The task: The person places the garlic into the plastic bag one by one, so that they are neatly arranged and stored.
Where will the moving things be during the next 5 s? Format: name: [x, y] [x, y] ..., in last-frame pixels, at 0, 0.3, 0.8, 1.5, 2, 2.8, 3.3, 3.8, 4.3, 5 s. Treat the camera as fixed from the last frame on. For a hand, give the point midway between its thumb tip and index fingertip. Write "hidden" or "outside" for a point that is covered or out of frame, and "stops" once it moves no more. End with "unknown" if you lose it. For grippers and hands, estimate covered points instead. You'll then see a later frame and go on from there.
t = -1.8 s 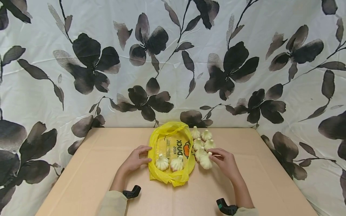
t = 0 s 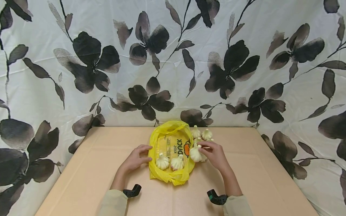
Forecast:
white garlic bulb: [196, 154] [194, 153] [190, 152] [187, 151] [186, 147] [185, 145] [186, 147] [187, 151] stops
right hand: [198, 148] [196, 147] [192, 145] [188, 144] [186, 141] [186, 139] [186, 142] [187, 146] stops

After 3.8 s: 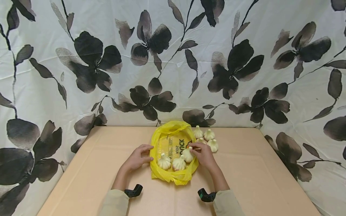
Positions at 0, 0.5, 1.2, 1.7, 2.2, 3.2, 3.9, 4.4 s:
right hand: [188, 149] [188, 151] [189, 148] [191, 147] [194, 149] [201, 153] [204, 153] [203, 155]

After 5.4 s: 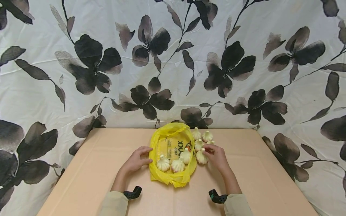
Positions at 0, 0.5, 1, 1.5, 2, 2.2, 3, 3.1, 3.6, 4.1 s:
white garlic bulb: [202, 157] [201, 156] [200, 154] [200, 148] [197, 146] [197, 145] [192, 149] [191, 148] [189, 148] [188, 145]
right hand: [202, 151] [202, 150] [201, 147] [200, 142] [198, 140] [197, 139] [192, 142] [192, 142] [190, 141] [189, 139]

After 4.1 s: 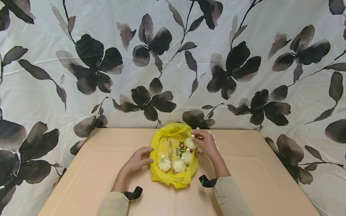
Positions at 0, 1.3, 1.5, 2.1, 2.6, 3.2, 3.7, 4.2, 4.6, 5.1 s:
right hand: [191, 137] [188, 136] [188, 136] [188, 138] [188, 140] [188, 138] [189, 136] [193, 134] [197, 133] [202, 136]

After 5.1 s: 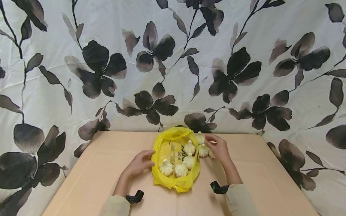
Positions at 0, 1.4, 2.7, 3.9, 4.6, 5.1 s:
white garlic bulb: [211, 154] [211, 154] [217, 150] [214, 151] [209, 148] [204, 146]
right hand: [205, 139] [216, 144] [218, 146] [216, 145] [212, 142] [208, 140]

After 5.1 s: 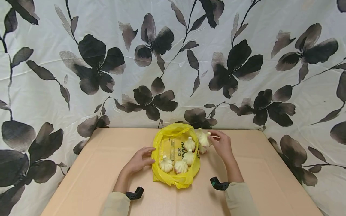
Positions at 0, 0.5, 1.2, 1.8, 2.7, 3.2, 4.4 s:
white garlic bulb: [205, 140] [201, 139] [196, 137] [193, 137] [190, 135] [187, 134] [184, 130]
right hand: [208, 135] [204, 133] [199, 132] [196, 131] [192, 129] [190, 128] [186, 124]

